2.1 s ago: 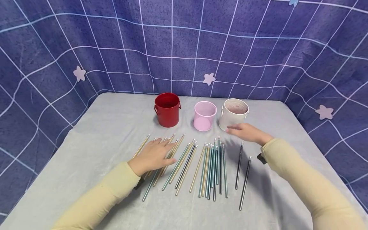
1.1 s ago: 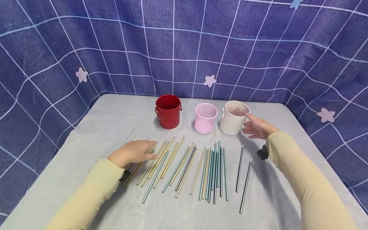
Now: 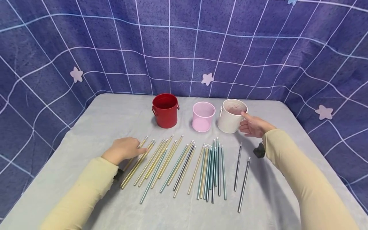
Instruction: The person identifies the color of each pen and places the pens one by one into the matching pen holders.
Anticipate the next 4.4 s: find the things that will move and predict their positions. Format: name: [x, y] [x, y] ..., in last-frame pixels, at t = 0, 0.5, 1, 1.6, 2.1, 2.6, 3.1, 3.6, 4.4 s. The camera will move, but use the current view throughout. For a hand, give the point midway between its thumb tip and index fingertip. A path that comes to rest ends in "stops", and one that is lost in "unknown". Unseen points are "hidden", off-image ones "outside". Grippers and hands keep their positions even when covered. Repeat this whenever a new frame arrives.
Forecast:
gold pencil with white eraser: [135, 158] [135, 158] [135, 158] [136, 158] [134, 154] [128, 141] [124, 125] [126, 100] [130, 86]
left hand: [138, 152] [133, 154] [134, 153] [134, 152] [132, 148] [124, 138] [121, 121] [121, 101] [128, 87]

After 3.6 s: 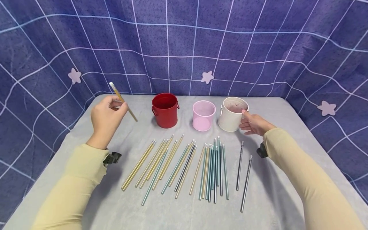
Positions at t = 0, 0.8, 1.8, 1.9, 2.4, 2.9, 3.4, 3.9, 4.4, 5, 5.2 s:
gold pencil with white eraser: [124, 102] [127, 86] [156, 96] [158, 99] [160, 104] [160, 107] stops
left hand: [119, 102] [126, 87] [152, 97] [152, 98] [156, 104] [156, 107] [157, 108] [156, 109] [150, 110] [142, 147] [139, 155]

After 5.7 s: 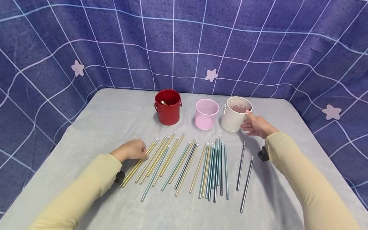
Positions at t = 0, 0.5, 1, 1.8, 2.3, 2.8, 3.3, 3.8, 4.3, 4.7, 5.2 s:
gold pencil with white eraser: [139, 162] [140, 157] [140, 141] [131, 106] [117, 86] [137, 86] [147, 92] [152, 96] [159, 99] [160, 101] [162, 103]
left hand: [140, 156] [141, 152] [140, 136] [130, 104] [118, 84] [136, 84] [143, 87] [147, 92] [155, 94] [156, 98] [157, 103]

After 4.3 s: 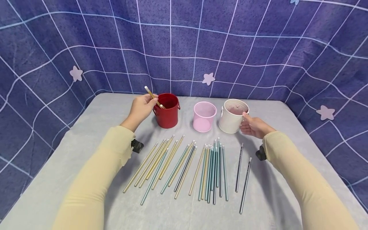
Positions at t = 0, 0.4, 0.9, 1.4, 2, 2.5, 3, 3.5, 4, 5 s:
gold pencil with white eraser: [140, 168] [140, 168] [140, 168] [140, 168] [140, 168] [140, 168] [140, 168] [140, 168] [140, 166] [133, 131]
left hand: [153, 98] [154, 102] [155, 106] [155, 108] [155, 108] [149, 118] [141, 155] [145, 156] [143, 156] [138, 125]

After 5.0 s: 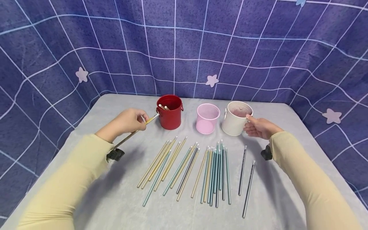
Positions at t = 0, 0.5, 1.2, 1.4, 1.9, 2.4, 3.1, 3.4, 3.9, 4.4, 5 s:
gold pencil with white eraser: [136, 132] [140, 121] [140, 91] [146, 93] [154, 97] [163, 96] [165, 103] [167, 105] [172, 106] [169, 107] [163, 105]
left hand: [141, 126] [142, 114] [133, 85] [137, 88] [146, 91] [156, 91] [159, 98] [162, 101] [170, 106] [165, 105] [160, 106]

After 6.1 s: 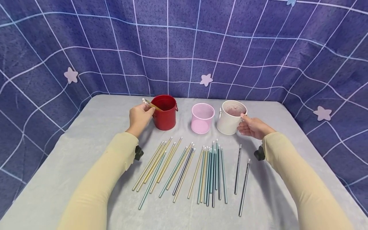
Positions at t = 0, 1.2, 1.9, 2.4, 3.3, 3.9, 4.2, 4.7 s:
gold pencil with white eraser: [148, 165] [148, 165] [148, 165] [148, 165] [150, 166] [148, 159] [145, 150] [144, 132]
left hand: [150, 108] [149, 109] [148, 150] [141, 165] [149, 162] [147, 158] [147, 149] [145, 132]

